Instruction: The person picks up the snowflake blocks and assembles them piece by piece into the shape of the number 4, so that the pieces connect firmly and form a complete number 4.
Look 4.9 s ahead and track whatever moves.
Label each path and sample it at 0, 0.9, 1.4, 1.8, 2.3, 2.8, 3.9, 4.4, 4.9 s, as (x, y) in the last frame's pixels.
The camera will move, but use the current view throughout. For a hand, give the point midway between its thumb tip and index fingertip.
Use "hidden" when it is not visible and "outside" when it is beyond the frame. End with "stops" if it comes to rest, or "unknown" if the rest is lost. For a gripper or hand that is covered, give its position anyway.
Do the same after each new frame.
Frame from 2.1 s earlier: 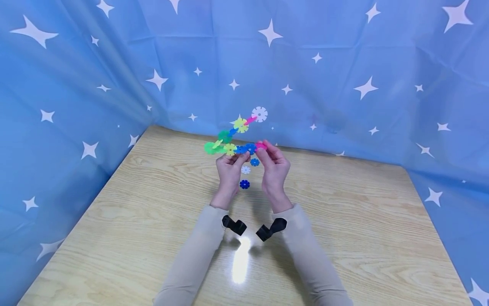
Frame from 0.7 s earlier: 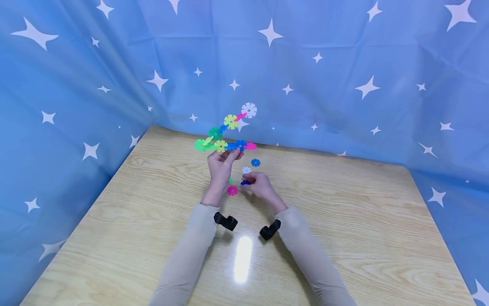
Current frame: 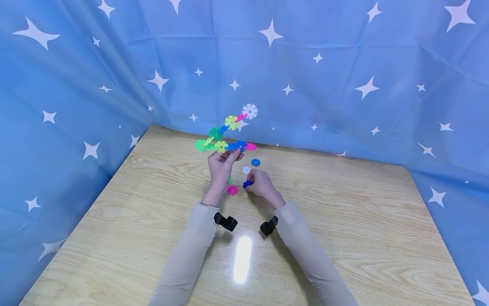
multicolored snowflake block assembly: (225, 138) (226, 139) (228, 140) (229, 142) (232, 142) (234, 145) (237, 153) (234, 155) (225, 153)
dark blue snowflake block: (248, 184) (264, 152) (263, 153) (263, 154) (266, 151) (269, 149) (269, 150) (267, 152) (257, 149)
left hand: (245, 149) (247, 151) (248, 154) (250, 156) (252, 155) (256, 155) (255, 155) (255, 155) (244, 152)
right hand: (252, 185) (274, 152) (273, 151) (272, 153) (275, 147) (259, 154) (262, 157) (260, 158) (252, 169)

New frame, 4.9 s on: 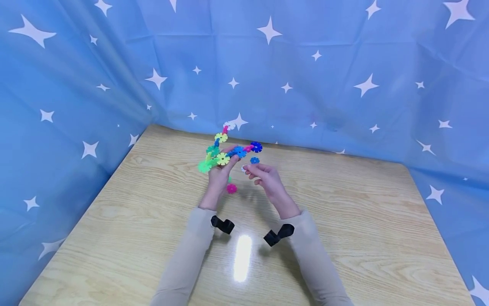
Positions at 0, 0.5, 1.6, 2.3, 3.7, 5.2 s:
pink snowflake block: (231, 189) (231, 188) (237, 194) (240, 181) (245, 156) (243, 158)
right hand: (251, 168) (237, 189) (246, 192) (249, 182) (256, 158) (250, 163)

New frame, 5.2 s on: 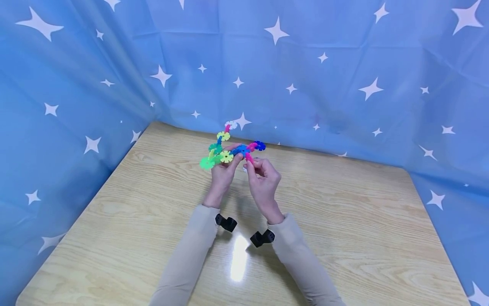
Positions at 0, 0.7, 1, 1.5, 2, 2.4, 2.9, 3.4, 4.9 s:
multicolored snowflake block assembly: (227, 150) (227, 150) (230, 148) (231, 149) (232, 150) (231, 151) (229, 145) (217, 142) (218, 145)
dark blue snowflake block: (260, 146) (260, 145) (263, 143) (265, 144) (266, 145) (263, 145) (260, 138) (249, 135) (252, 139)
pink snowflake block: (249, 158) (249, 157) (253, 159) (255, 157) (255, 156) (253, 157) (252, 154) (239, 149) (241, 153)
left hand: (246, 149) (246, 149) (252, 147) (254, 147) (254, 149) (253, 149) (251, 143) (238, 138) (240, 142)
right hand: (255, 163) (252, 161) (255, 161) (258, 158) (258, 159) (257, 159) (253, 159) (239, 175) (238, 182)

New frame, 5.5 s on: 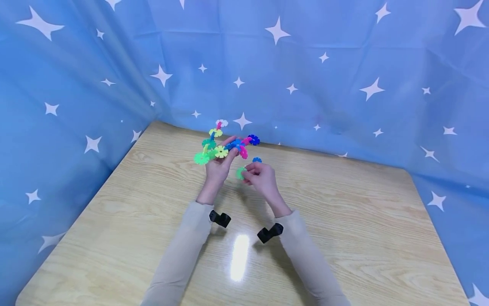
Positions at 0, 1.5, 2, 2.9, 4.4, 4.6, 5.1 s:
multicolored snowflake block assembly: (221, 145) (227, 147) (232, 138) (228, 140) (226, 141) (228, 142) (231, 141)
dark blue snowflake block: (254, 140) (258, 142) (269, 139) (263, 145) (261, 148) (263, 150) (264, 153)
green snowflake block: (241, 173) (250, 167) (252, 162) (244, 163) (242, 165) stops
white snowflake block: (247, 168) (247, 168) (247, 168) (247, 168) (257, 163) (270, 148) (256, 141)
left hand: (242, 142) (249, 146) (252, 148) (248, 151) (244, 156) (245, 157) (250, 155)
right hand: (249, 172) (260, 167) (259, 165) (253, 170) (266, 162) (277, 147) (264, 135)

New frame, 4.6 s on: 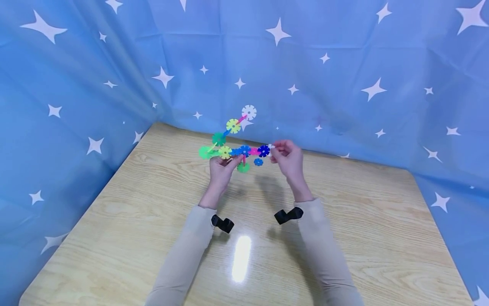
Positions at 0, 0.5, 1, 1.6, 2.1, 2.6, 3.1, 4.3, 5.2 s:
multicolored snowflake block assembly: (229, 143) (232, 142) (233, 143) (230, 143) (230, 143) (231, 142) (222, 143) (219, 142) (226, 144)
dark blue snowflake block: (264, 150) (265, 154) hidden hidden hidden (265, 149) (256, 152) (252, 151) (259, 154)
pink snowflake block: (244, 160) (247, 160) (248, 160) (244, 160) (246, 161) (246, 161) (236, 160) (233, 159) (239, 162)
green snowflake block: (244, 167) (246, 168) (246, 168) (243, 167) (245, 169) (245, 169) (236, 168) (232, 167) (239, 169)
white snowflake block: (271, 149) (257, 141) (251, 141) (245, 141) (246, 142) (247, 144) (238, 142) (234, 141) (241, 144)
medium blue snowflake block: (258, 162) (258, 162) (258, 162) (258, 162) (258, 162) (258, 162) (258, 162) (259, 162) (273, 149)
left hand: (246, 158) (251, 156) (252, 156) (248, 156) (249, 156) (249, 155) (241, 155) (237, 154) (244, 156)
right hand: (278, 148) (265, 136) (257, 137) (249, 138) (251, 143) (252, 145) (268, 146) (265, 163) (279, 145)

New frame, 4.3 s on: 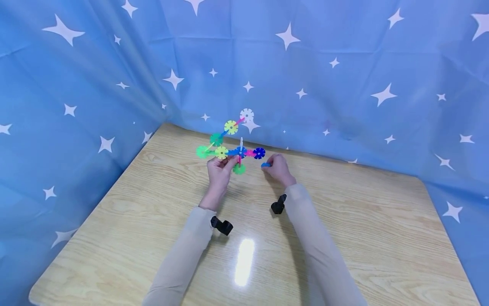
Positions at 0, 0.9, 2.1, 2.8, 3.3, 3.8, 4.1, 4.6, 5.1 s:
multicolored snowflake block assembly: (226, 144) (233, 146) (247, 150) (247, 151) (247, 152) (248, 154) (248, 151) (249, 153) (257, 154)
dark blue snowflake block: (259, 153) (266, 156) (278, 165) (278, 167) (277, 168) (276, 174) (277, 169) (282, 166) (289, 167)
pink snowflake block: (240, 161) (246, 164) (257, 169) (258, 170) (257, 172) (256, 174) (258, 171) (261, 172) (269, 174)
green snowflake block: (239, 169) (245, 172) (255, 176) (256, 178) (254, 178) (254, 181) (256, 178) (260, 179) (268, 182)
white snowflake block: (241, 143) (249, 146) (262, 152) (263, 154) (262, 156) (263, 159) (263, 156) (265, 157) (272, 156)
medium blue snowflake block: (266, 165) (280, 152) (265, 143) (265, 143) (264, 147) (262, 152) (264, 148) (267, 147) (274, 146)
left hand: (244, 156) (251, 159) (263, 165) (263, 166) (262, 166) (261, 170) (263, 167) (265, 167) (269, 170)
right hand: (271, 166) (287, 148) (276, 139) (274, 138) (272, 141) (271, 149) (274, 144) (272, 166) (279, 165)

